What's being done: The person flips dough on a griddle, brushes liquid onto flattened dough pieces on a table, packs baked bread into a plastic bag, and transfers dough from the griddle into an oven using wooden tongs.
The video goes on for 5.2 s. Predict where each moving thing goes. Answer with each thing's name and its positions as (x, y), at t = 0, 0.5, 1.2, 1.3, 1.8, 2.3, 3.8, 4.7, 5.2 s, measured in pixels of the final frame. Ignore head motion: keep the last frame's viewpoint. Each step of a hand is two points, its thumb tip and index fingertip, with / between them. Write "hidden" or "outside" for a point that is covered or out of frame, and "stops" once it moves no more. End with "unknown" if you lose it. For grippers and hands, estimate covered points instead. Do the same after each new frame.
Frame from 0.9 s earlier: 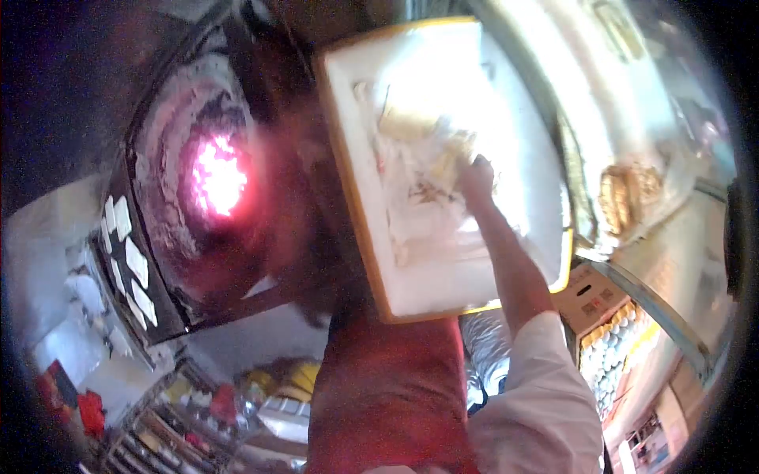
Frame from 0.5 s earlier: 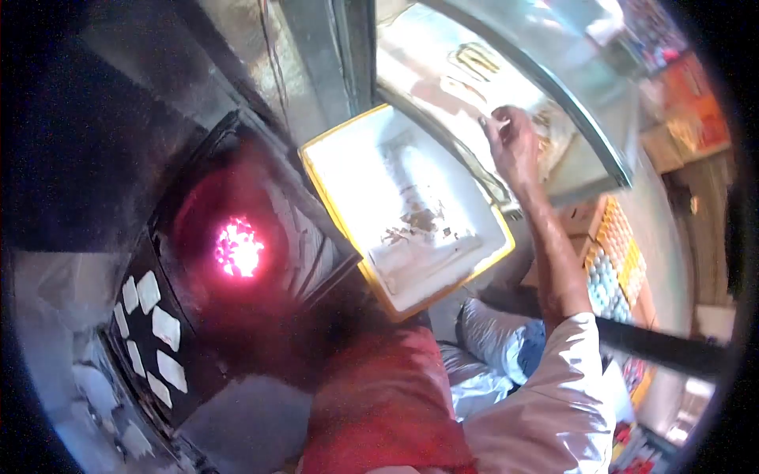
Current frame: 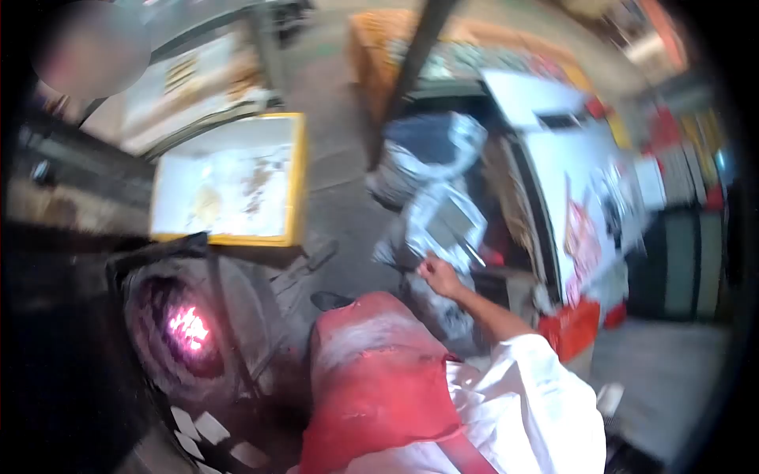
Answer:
wooden tongs: hidden (581, 231) (560, 308) (556, 379) (340, 466) (284, 473) (226, 425) (232, 417) (202, 345)
flat rectangular dough piece: (211, 428) (211, 428) (211, 428) (211, 428) (211, 428) (248, 440) (203, 396) stops
flat rectangular dough piece: (185, 423) (185, 423) (185, 423) (185, 423) (185, 423) (185, 423) (185, 423) (209, 400) (204, 335)
left hand: (291, 384)/(295, 388) (331, 420)/(333, 424) (370, 446)/(375, 436) (365, 453)/(369, 446) outside/(353, 470) outside (353, 435)/(355, 431) (344, 440)/(347, 436) (347, 416)/(350, 411)
right hand: (420, 268)/(424, 273) (558, 260)/(565, 247) (557, 324)/(553, 315) (542, 392)/(538, 377) outside/(365, 464) outside/(301, 473) (226, 429)/(240, 423) (238, 421)/(244, 420) (197, 351)/(211, 341)

